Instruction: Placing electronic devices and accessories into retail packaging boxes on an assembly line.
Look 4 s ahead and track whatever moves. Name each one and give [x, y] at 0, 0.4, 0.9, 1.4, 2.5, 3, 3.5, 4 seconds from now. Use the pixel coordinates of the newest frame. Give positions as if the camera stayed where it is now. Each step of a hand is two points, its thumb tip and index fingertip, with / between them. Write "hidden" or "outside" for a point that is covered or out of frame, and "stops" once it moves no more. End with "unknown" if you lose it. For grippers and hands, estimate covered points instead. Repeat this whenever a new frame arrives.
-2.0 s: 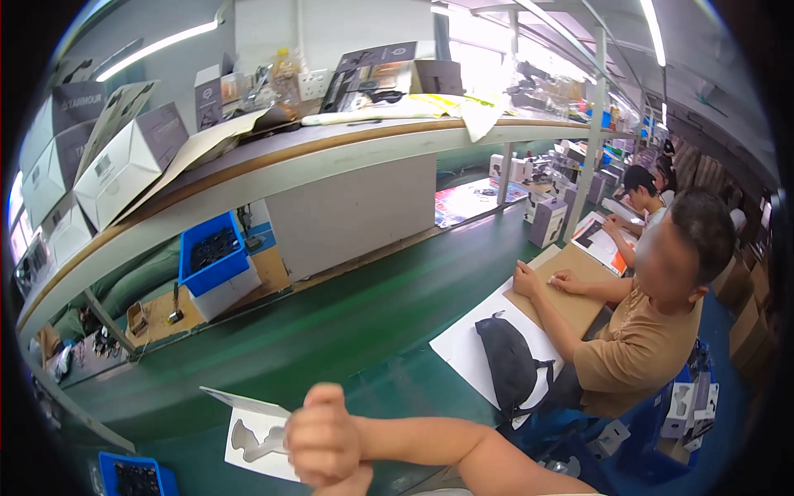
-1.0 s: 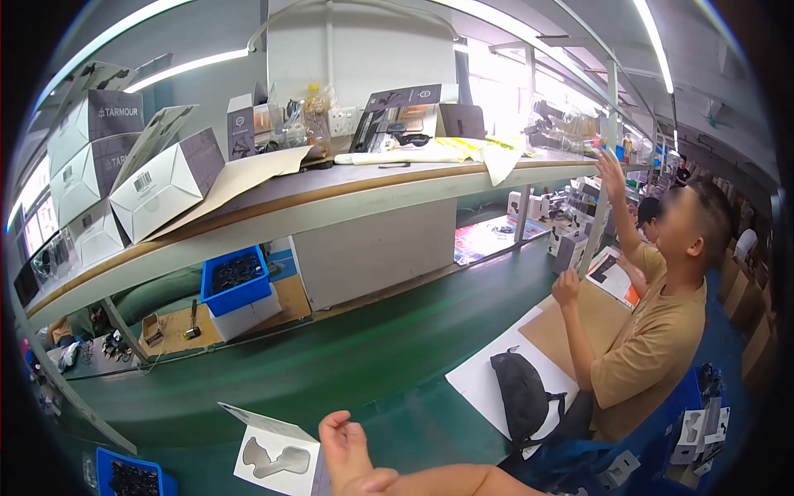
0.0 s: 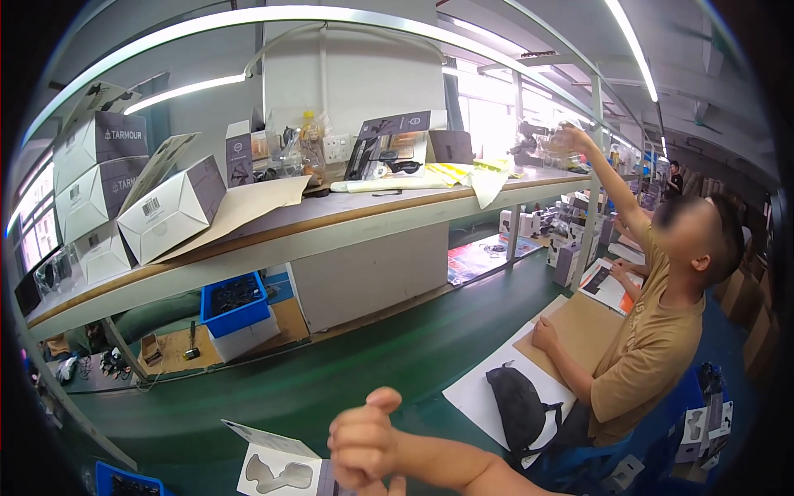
left hand: [366, 444]/[349, 426] [394, 463]/[377, 435] [404, 463]/[383, 437] outside/[359, 486] [429, 495]/[406, 453] outside/[394, 456] outside/[419, 463] [401, 471]/[394, 461]
right hand: [334, 452]/[334, 451] [342, 483]/[344, 476] outside [393, 351]/[383, 351] [390, 370]/[381, 374] [395, 367]/[386, 371] [392, 369]/[385, 373] [398, 365]/[391, 368]

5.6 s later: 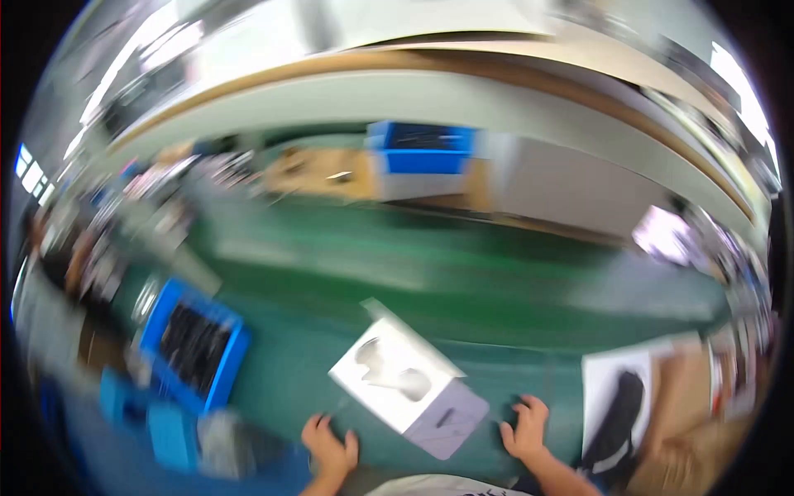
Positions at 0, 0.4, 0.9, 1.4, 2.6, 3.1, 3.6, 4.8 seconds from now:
white and purple window box: [403, 378] [403, 378] [403, 378] [403, 378] [382, 365] [366, 376] [350, 381] [183, 364]
left hand: [355, 429]/[335, 415] [348, 428]/[330, 416] [341, 418]/[322, 409] [345, 413]/[326, 402] [375, 378]/[354, 358] [375, 424]/[347, 396] [364, 425]/[352, 406] [210, 398]/[183, 388]
right hand: [509, 425]/[520, 409] [502, 421]/[516, 406] [500, 415]/[513, 399] [502, 413]/[516, 398] [425, 392]/[419, 375] [396, 390]/[410, 380] [390, 401]/[392, 385] [446, 382]/[439, 379]

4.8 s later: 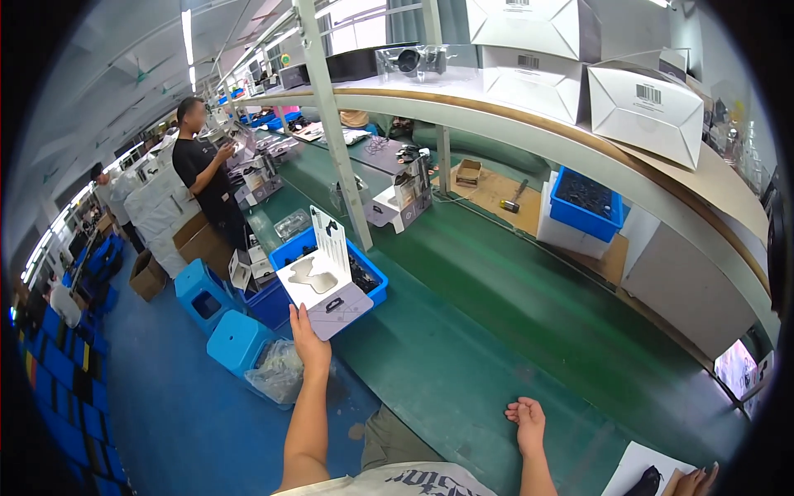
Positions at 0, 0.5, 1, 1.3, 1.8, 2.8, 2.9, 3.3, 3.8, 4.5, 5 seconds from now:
white and purple window box: [403, 198] [403, 198] [403, 198] [403, 198] [403, 198] [403, 198] [403, 198] [403, 198] [443, 226] [450, 366] [430, 356]
left hand: [320, 325]/[303, 305] [397, 369]/[371, 347] [533, 449]/[519, 384] [537, 443]/[527, 385] [531, 418]/[519, 371] [434, 380]/[419, 358] [433, 381]/[418, 359] [427, 386]/[414, 364] [428, 392]/[411, 367] [456, 429]/[461, 403] [428, 414]/[434, 404]
right hand: [524, 405]/[520, 400] [545, 393]/[535, 392] [567, 376]/[560, 371] [565, 377]/[559, 373] [567, 376]/[563, 379] [561, 395]/[552, 397] [566, 405]/[557, 407] [504, 379]/[515, 363] [475, 268]/[468, 246] [533, 396]/[532, 372] [452, 238]/[453, 266]

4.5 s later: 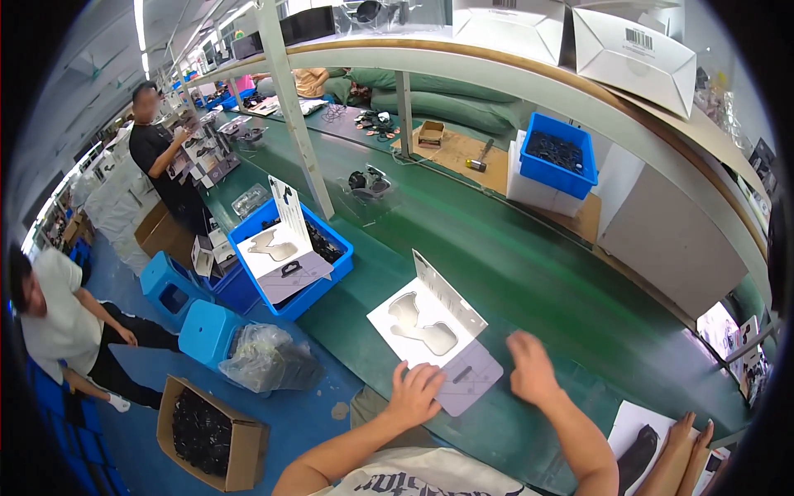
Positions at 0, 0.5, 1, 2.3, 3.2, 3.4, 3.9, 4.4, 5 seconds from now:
white and purple window box: [432, 335] [408, 325] [408, 325] [409, 326] [514, 263] [521, 278] [525, 299] [501, 364] [504, 365]
black phone mount in clear tray: [367, 182] [367, 182] [379, 185] [406, 190] [580, 330] [592, 340] [609, 355] [540, 357] [535, 360]
left hand: [443, 401]/[446, 373] [412, 388]/[418, 376] [397, 388]/[402, 388] [412, 383]/[412, 375] [510, 307]/[523, 287] [518, 326]/[531, 306] [530, 356]/[540, 337] [477, 337]/[468, 314] [477, 341]/[469, 320]
right hand: [521, 360]/[518, 334] [419, 199]/[422, 229] [394, 199]/[394, 208] [432, 201]/[426, 211] [568, 338]/[555, 344] [568, 340]/[555, 345] [567, 342]/[555, 343] [544, 368]/[529, 362] [544, 386]/[546, 374]

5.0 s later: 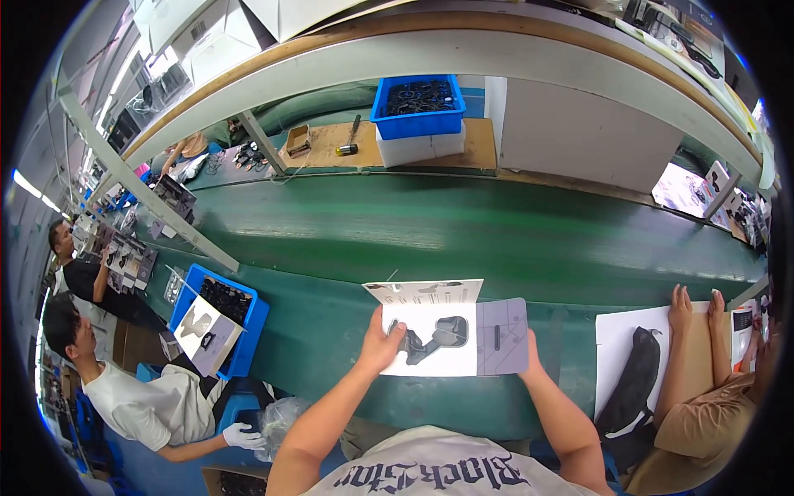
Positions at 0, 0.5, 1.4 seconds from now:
white and purple window box: [442, 336] [452, 338] [525, 230]
black phone mount in clear tray: [434, 339] [443, 341] [517, 230]
left hand: [401, 327]/[386, 308] [410, 330]/[396, 311] [353, 373]/[329, 355]
right hand: [496, 337]/[495, 323] [519, 326]/[508, 325] [545, 260]/[553, 241]

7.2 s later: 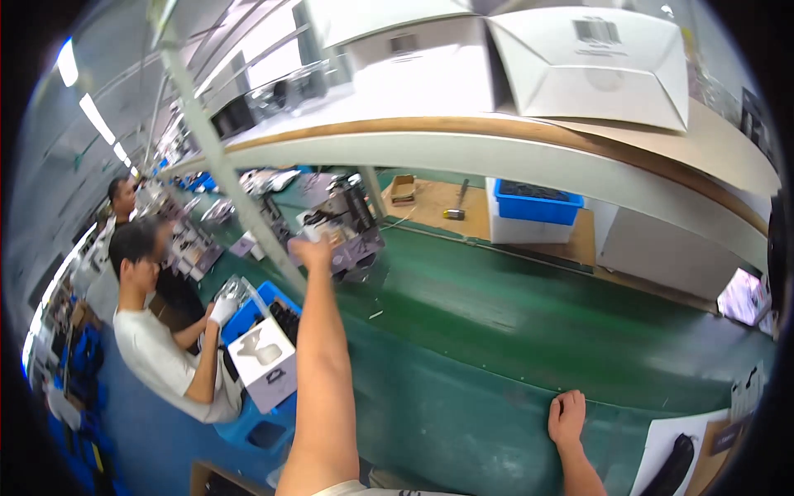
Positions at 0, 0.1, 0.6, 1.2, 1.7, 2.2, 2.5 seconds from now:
white and purple window box: [341, 238] [350, 235] [448, 348] [479, 396] [417, 419] [405, 415] [407, 416]
left hand: [324, 235]/[297, 242] [336, 229]/[315, 227] [464, 324]/[454, 299] [452, 459]/[447, 428] [426, 472]/[428, 457] [416, 455]/[416, 447] [416, 456]/[416, 448]
right hand: [558, 403]/[559, 401] [559, 406]/[561, 404] [545, 411]/[556, 397] [509, 430]/[507, 412] [478, 304]/[481, 312] [417, 273]/[425, 286] [405, 278]/[412, 286]

